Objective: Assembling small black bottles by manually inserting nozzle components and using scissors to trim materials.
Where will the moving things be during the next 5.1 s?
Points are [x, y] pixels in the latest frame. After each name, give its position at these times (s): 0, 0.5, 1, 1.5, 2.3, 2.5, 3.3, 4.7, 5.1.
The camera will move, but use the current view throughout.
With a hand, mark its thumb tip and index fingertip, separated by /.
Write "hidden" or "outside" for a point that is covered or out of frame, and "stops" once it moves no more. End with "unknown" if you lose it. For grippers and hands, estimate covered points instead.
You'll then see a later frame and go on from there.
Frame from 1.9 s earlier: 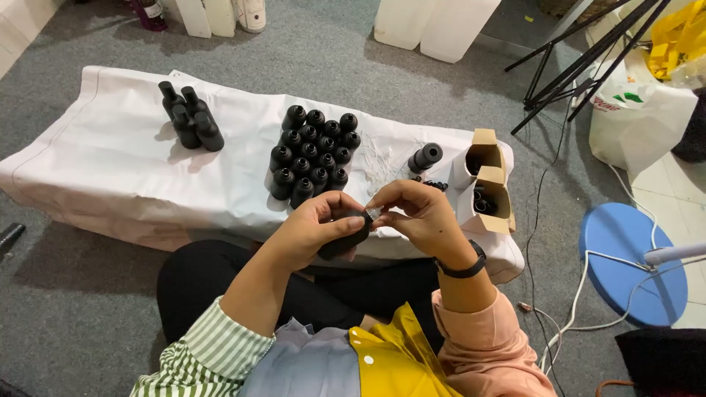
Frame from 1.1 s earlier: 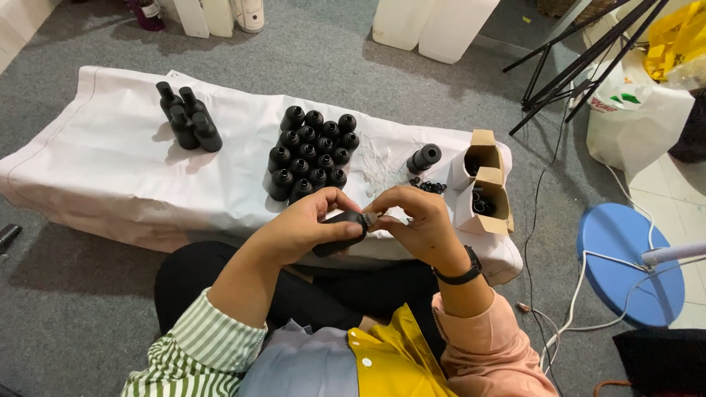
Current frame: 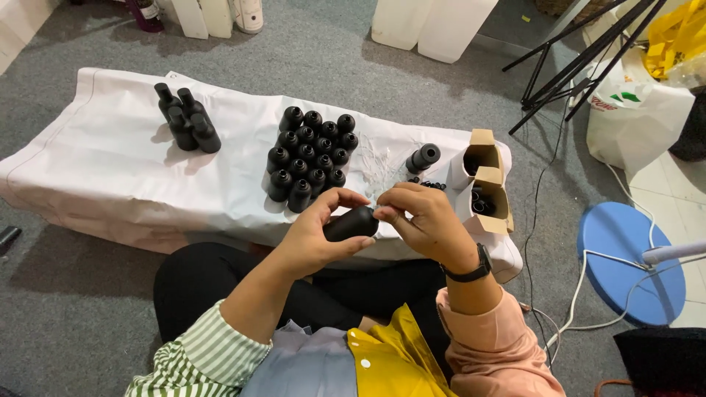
small black bottle: [351, 225] [351, 225] [347, 236] [347, 242] [347, 245] [350, 253] [298, 226] [326, 221] [325, 213]
clear spray nozzle: [375, 207] [371, 207] [367, 207] [370, 215] [367, 220] [369, 228] [303, 195] [330, 194] [333, 184]
left hand: [367, 243]/[363, 202] [375, 230]/[374, 199] [359, 213]/[359, 206] [359, 213]/[367, 213] [363, 220]/[363, 221] [365, 229]/[367, 231] [293, 195]/[310, 201] [322, 193]/[336, 196] [322, 181]/[339, 189]
right hand: [378, 203]/[377, 214] [374, 191]/[395, 221] [388, 198]/[381, 176] [375, 209]/[370, 208] [372, 216]/[375, 222] [372, 229]/[377, 226] [476, 159]/[476, 161] [477, 163]/[473, 155] [498, 123]/[495, 130]

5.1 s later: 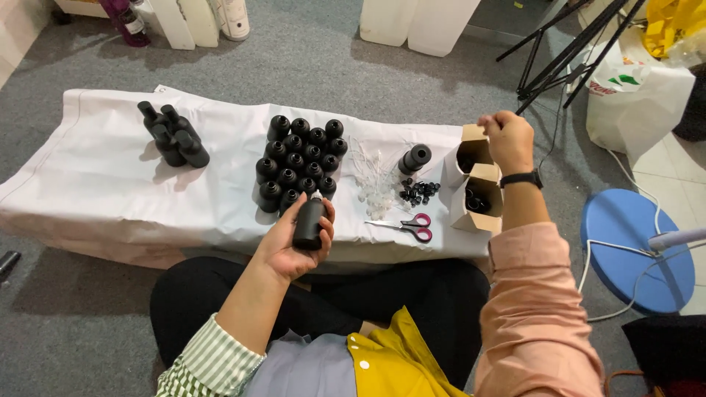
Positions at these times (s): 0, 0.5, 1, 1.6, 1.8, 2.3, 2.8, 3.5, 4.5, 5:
small black bottle: [310, 224] [311, 211] [320, 224] [324, 227] [325, 228] [325, 253] [330, 228] [330, 218] [332, 218] [327, 228]
clear spray nozzle: [317, 194] [320, 176] [337, 202] [349, 215] [352, 218] [354, 229] [370, 217] [370, 214] [369, 219] [365, 221]
small black collar cap: hidden [424, 181] [399, 215] [392, 232] [391, 226] [371, 228] [386, 218] stops
left hand: [305, 192]/[323, 199] [309, 179]/[318, 182] [334, 209]/[337, 200] [346, 226]/[349, 213] [348, 228]/[351, 217] [334, 218]/[348, 213] [330, 220]/[342, 205] [362, 240]/[330, 200] [345, 236]/[332, 196] [356, 252]/[328, 213]
right hand: [486, 120]/[484, 127] [415, 190]/[430, 171] [394, 226]/[406, 208] [378, 235]/[396, 240] [380, 235]/[399, 238] [358, 238]/[383, 236] [369, 223]/[401, 228] [375, 217]/[401, 227] [376, 220]/[399, 228] [377, 218]/[394, 225]

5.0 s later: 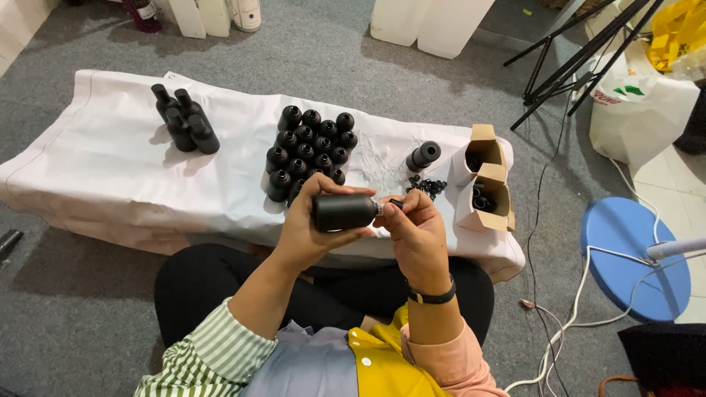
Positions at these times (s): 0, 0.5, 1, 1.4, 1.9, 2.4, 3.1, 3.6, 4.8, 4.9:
clear spray nozzle: [379, 208] [378, 207] [370, 200] [358, 196] [362, 202] [368, 211] hidden hidden hidden hidden
small black collar cap: [396, 204] [395, 200] [388, 196] [390, 198] [394, 207] [381, 214] [377, 215] [376, 217] [385, 208] [386, 209]
left hand: [372, 237]/[346, 198] [367, 231]/[356, 201] [382, 220]/[375, 197] [356, 205]/[355, 190] [360, 212]/[360, 198] [364, 223]/[368, 210] [365, 225]/[367, 216] [367, 232]/[362, 220] [349, 223]/[344, 188] [352, 223]/[347, 187]
right hand: [391, 206]/[408, 214] [383, 202]/[404, 212] [375, 195]/[394, 206] [383, 205]/[400, 208] [383, 213]/[392, 197] [383, 222]/[382, 205] [380, 216]/[379, 210] [378, 211]/[376, 219] [387, 208]/[385, 200] [388, 207]/[384, 200]

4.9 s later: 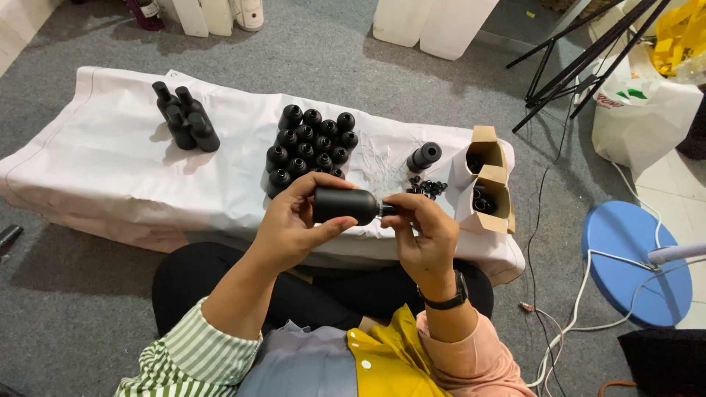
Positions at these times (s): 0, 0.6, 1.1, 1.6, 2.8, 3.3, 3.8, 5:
small black bottle: [345, 206] [354, 219] [351, 222] [347, 227] [346, 239] [345, 235] [327, 238] [349, 249]
small black collar cap: [388, 210] [390, 206] [376, 205] [373, 210] [373, 209] [368, 211] [348, 208] [370, 216]
black cylindrical pressing tool: [424, 157] [424, 157] [424, 157] [424, 157] [424, 157] [424, 157] [424, 157] [401, 197]
left hand: [354, 223]/[349, 188] [368, 238]/[357, 203] [368, 227]/[370, 207] [362, 233]/[364, 213] [356, 214]/[366, 216] [360, 214]/[363, 221] [340, 207]/[343, 215] [359, 215]/[366, 226]
right hand: [390, 208]/[386, 201] [397, 184]/[396, 219] [380, 194]/[384, 189] [374, 209]/[372, 204] [378, 209]/[372, 195] [371, 208]/[369, 207] [391, 178]/[395, 162] [422, 169]/[407, 176]

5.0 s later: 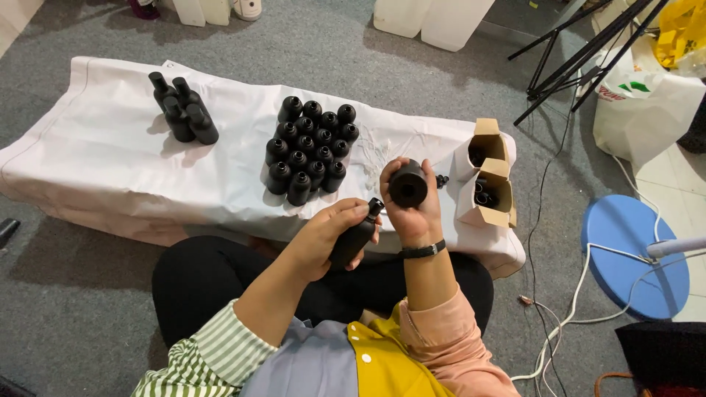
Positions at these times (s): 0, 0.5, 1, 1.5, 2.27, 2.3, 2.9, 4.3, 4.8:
small black bottle: [353, 238] [354, 240] [353, 242] [352, 238] [326, 204] [324, 202] [325, 181] [324, 211] [319, 212]
black cylindrical pressing tool: [408, 185] [403, 186] [406, 190] [399, 196] [393, 215] [390, 216] [357, 232] [338, 266] [338, 270]
left hand: [363, 204]/[370, 215] [367, 206]/[372, 214] [364, 213]/[370, 219] [363, 216]/[371, 218] [326, 211]/[327, 187] [326, 209]/[326, 183] [328, 144]/[331, 154] [327, 157]/[327, 196] [329, 165]/[320, 191]
right hand: [427, 159]/[411, 166] [445, 156]/[420, 154] [461, 163]/[437, 150] [454, 170]/[434, 149] [396, 240]/[407, 182] [393, 244]/[402, 184] [346, 247]/[350, 215] [334, 274]/[332, 251] [356, 274]/[325, 267]

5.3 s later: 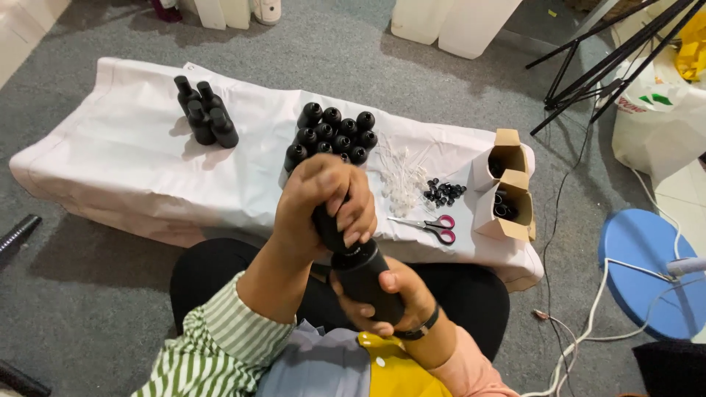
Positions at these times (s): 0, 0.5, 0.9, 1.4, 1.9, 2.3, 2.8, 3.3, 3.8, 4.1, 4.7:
small black bottle: [334, 225] [342, 207] [341, 215] [347, 215] [349, 217] [348, 219] [357, 214] [357, 218] [361, 230] [358, 230] [359, 241]
black cylindrical pressing tool: [368, 282] [397, 242] [411, 207] [397, 216] [396, 221] [393, 226] [412, 221] [440, 208] [460, 188] [453, 193] [471, 194]
left hand: [335, 179]/[324, 208] [346, 203]/[349, 183] [346, 237]/[350, 206] [345, 236]/[347, 205] [345, 234]/[350, 209] [344, 236]/[352, 209] [352, 232]/[361, 203] [370, 243]/[365, 220] [377, 242]/[377, 240] [370, 231]/[375, 239] [354, 213]/[375, 258]
right hand: [388, 278]/[340, 285] [405, 268]/[389, 229] [405, 236]/[411, 182] [405, 226]/[404, 199] [407, 234]/[405, 209] [405, 246]/[394, 217] [420, 248]/[414, 205] [442, 242]/[447, 190] [441, 225]/[448, 158] [427, 234]/[447, 169] [421, 219]/[447, 174]

